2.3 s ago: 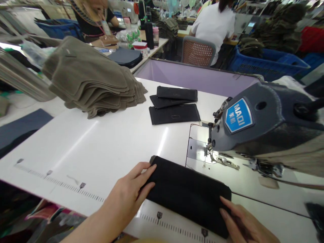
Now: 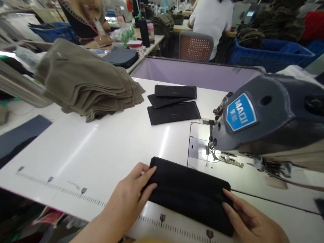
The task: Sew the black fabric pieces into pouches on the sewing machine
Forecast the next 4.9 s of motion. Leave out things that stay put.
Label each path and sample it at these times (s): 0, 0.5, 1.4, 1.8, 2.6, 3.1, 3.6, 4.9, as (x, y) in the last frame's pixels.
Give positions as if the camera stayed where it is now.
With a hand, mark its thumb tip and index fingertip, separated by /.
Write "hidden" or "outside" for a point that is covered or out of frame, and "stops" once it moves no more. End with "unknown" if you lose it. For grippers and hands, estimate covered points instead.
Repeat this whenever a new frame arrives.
black rectangular fabric piece: (190, 194) (190, 194) (187, 188) (185, 189) (190, 182) (200, 152) (200, 146) (200, 141)
left hand: (153, 180)/(160, 168) (153, 178)/(158, 166) (187, 189)/(180, 184) (188, 192)/(189, 173) (180, 178)/(179, 166) (205, 167)/(205, 155) (203, 160)/(206, 148) (204, 156)/(206, 148)

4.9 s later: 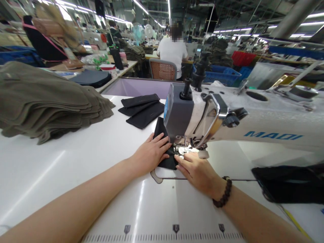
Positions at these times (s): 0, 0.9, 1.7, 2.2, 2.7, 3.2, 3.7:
black rectangular fabric piece: (165, 143) (161, 133) (146, 143) (141, 165) (143, 160) (143, 145) (144, 142)
left hand: (169, 156)/(171, 148) (172, 160)/(175, 153) (173, 165)/(170, 158) (172, 182)/(169, 184) (169, 175)/(174, 174) (167, 161)/(175, 157) (166, 157)/(174, 151)
right hand: (178, 166)/(175, 159) (179, 163)/(176, 158) (180, 163)/(176, 158) (178, 176)/(180, 180) (177, 172)/(180, 175) (180, 164)/(176, 159) (180, 164)/(176, 159)

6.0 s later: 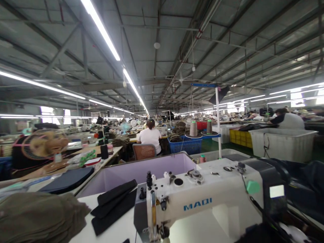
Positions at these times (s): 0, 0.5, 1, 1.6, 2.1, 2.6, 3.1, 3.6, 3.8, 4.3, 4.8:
black rectangular fabric piece: hidden outside outside outside outside outside outside (141, 237) (141, 234) (137, 232) outside

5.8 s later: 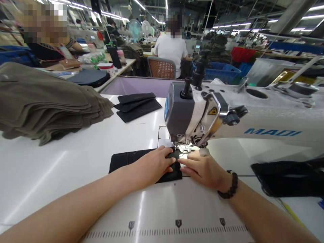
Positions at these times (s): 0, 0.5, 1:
black rectangular fabric piece: (146, 166) (146, 165) (146, 153)
left hand: (172, 168)/(174, 163) (173, 178)/(170, 183) unknown
right hand: (182, 167)/(179, 165) (180, 181)/(182, 179) (178, 169)/(177, 165)

